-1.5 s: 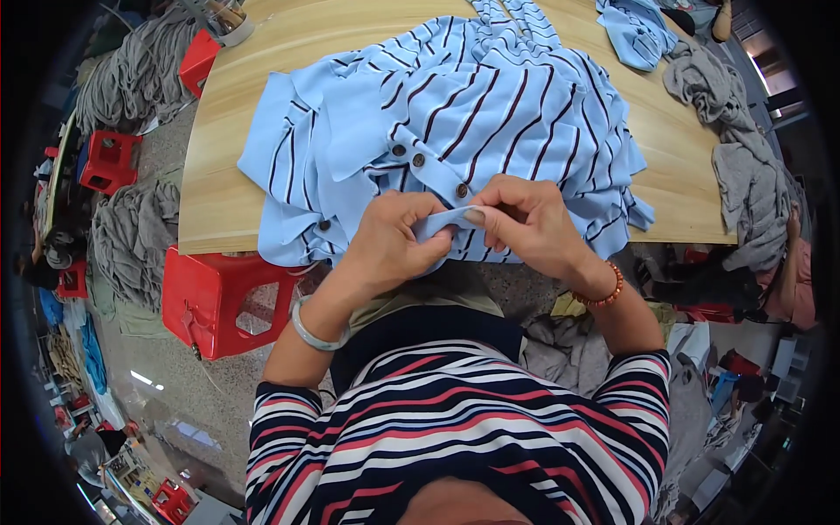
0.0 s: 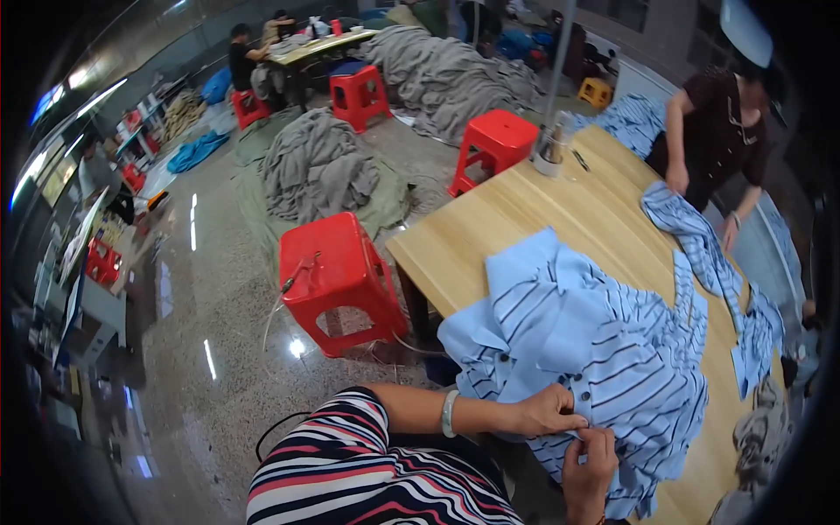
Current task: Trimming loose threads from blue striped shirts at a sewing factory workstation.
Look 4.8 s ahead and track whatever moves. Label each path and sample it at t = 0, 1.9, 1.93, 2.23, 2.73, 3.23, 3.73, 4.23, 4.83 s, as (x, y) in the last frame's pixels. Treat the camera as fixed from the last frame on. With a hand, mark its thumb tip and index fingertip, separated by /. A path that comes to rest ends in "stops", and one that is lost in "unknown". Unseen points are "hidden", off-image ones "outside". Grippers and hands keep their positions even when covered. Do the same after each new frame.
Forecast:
light blue striped shirt: (623, 381) (636, 388) (636, 384) (638, 395) (646, 394) (647, 398) (641, 392) (633, 390) (630, 388)
left hand: (583, 425)/(563, 426) (567, 413)/(548, 409) (567, 413)/(547, 409) (564, 411)/(547, 407) (561, 396)/(542, 399) (567, 407)/(547, 409) (565, 412)/(566, 411) (549, 410)/(549, 407) (545, 430)/(561, 425)
right hand: (581, 444)/(583, 436) (581, 434)/(587, 425) (578, 433)/(584, 424) (581, 423)/(582, 418) (575, 414)/(585, 406) (572, 423)/(581, 411) (578, 426)/(588, 407) (578, 423)/(578, 415) (560, 439)/(566, 431)

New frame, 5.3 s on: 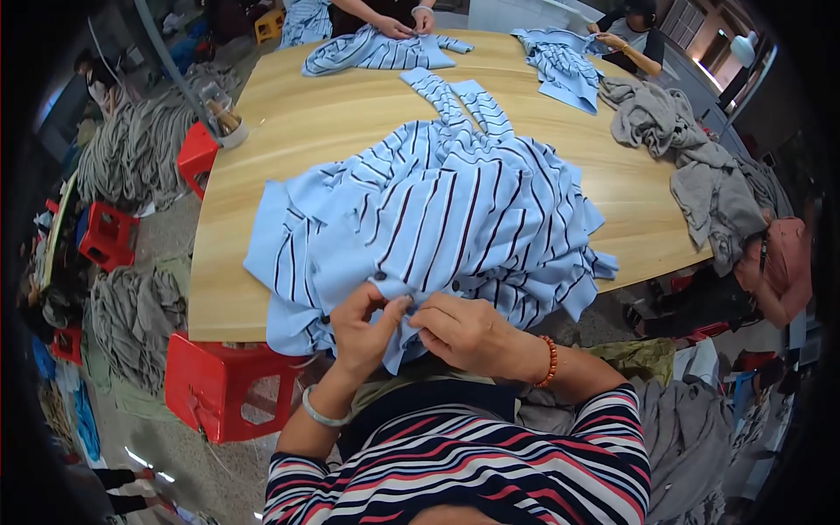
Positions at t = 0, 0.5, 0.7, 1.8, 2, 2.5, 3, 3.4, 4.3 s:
light blue striped shirt: (446, 223) (447, 224) (457, 222) (447, 228) (447, 228) (447, 231) (438, 238) stops
left hand: (402, 300)/(400, 295) (394, 310)/(397, 307) (407, 335)/(403, 312) (399, 311)/(402, 313) (408, 307)/(410, 309) (404, 312)/(400, 320) (391, 326)/(392, 319) (394, 336)/(399, 323) (397, 339)/(402, 325)
right hand: (425, 330)/(418, 322) (418, 331)/(408, 305) (416, 323)/(413, 302) (439, 316)/(420, 297) (437, 298)/(424, 290) (438, 307)/(423, 302) (434, 313)/(436, 303) (416, 326)/(400, 316) (416, 335)/(410, 331)

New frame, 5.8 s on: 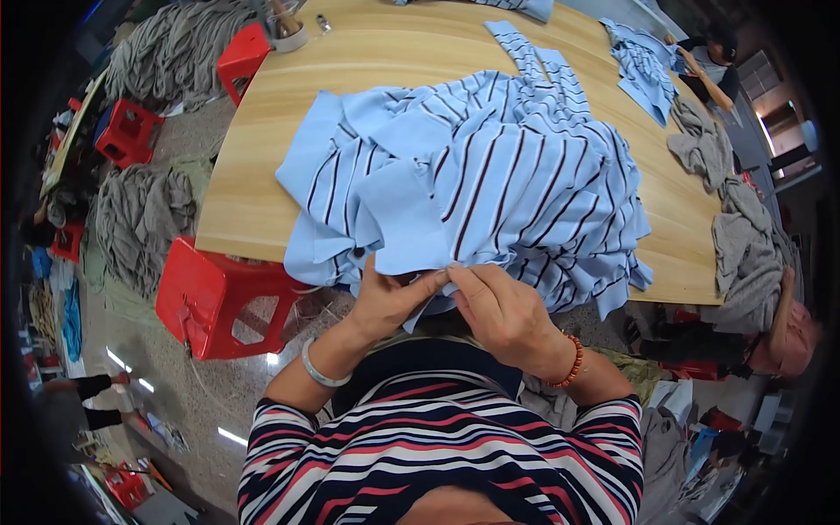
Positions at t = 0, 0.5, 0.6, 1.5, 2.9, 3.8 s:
light blue striped shirt: (505, 190) (503, 193) (503, 187) (504, 189) (505, 184) (554, 60)
left hand: (444, 274)/(441, 263) (444, 292)/(443, 267) (440, 288)/(440, 265) (433, 262)/(439, 254) (442, 266)/(447, 257) outside
right hand: (468, 292)/(459, 268) (471, 286)/(463, 260) (471, 282)/(465, 258) (473, 266)/(460, 251) (466, 273)/(466, 275) (570, 12)/outside

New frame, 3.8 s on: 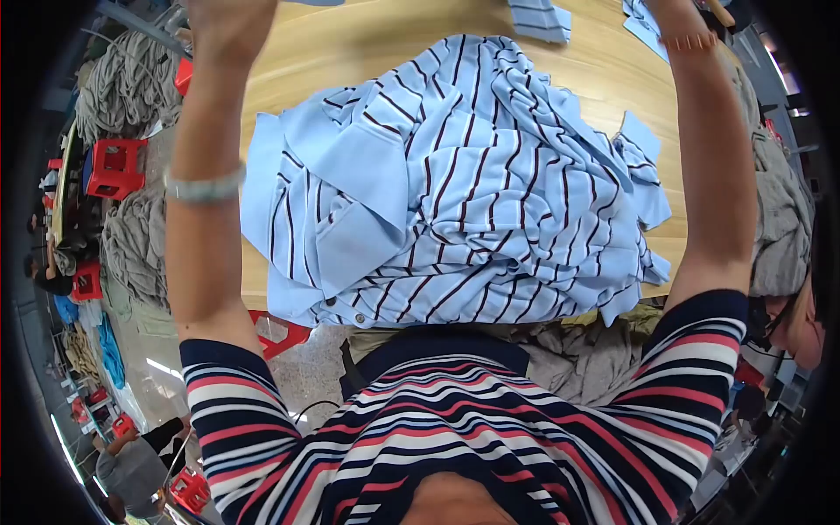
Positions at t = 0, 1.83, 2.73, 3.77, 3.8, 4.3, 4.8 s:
light blue striped shirt: (535, 13) hidden outside stops
light blue striped shirt: (486, 177) (455, 127) (421, 150) (427, 144) (429, 143) (450, 149) (481, 165)
left hand: outside (109, 217)/(115, 156) (507, 206)/(490, 176) (507, 210)/(485, 230) (507, 211)/(484, 230) (486, 259)/(475, 244) (467, 257)/(463, 257)

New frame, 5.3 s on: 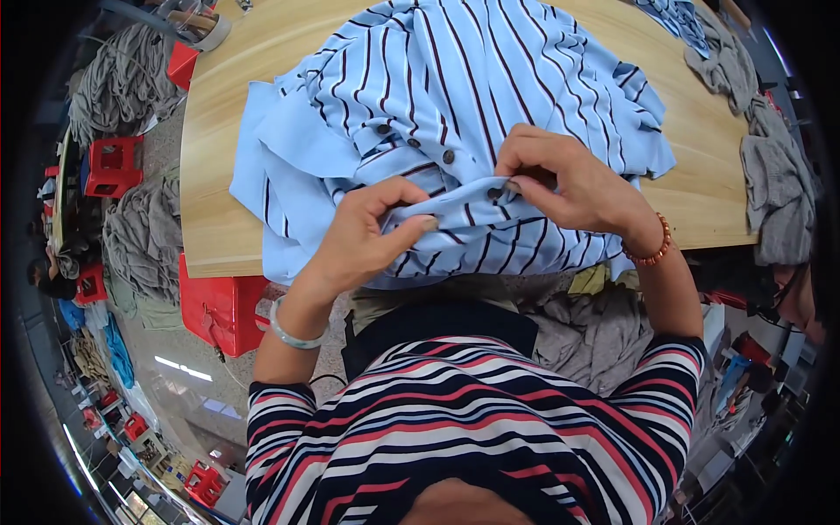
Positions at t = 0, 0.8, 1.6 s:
light blue striped shirt: (466, 112) (462, 83) (529, 97)
left hand: (431, 222)/(429, 213) (413, 202)/(442, 181) (415, 187)/(413, 192)
right hand: (521, 188)/(507, 181) (479, 245)/(468, 239) (449, 221)/(440, 201)

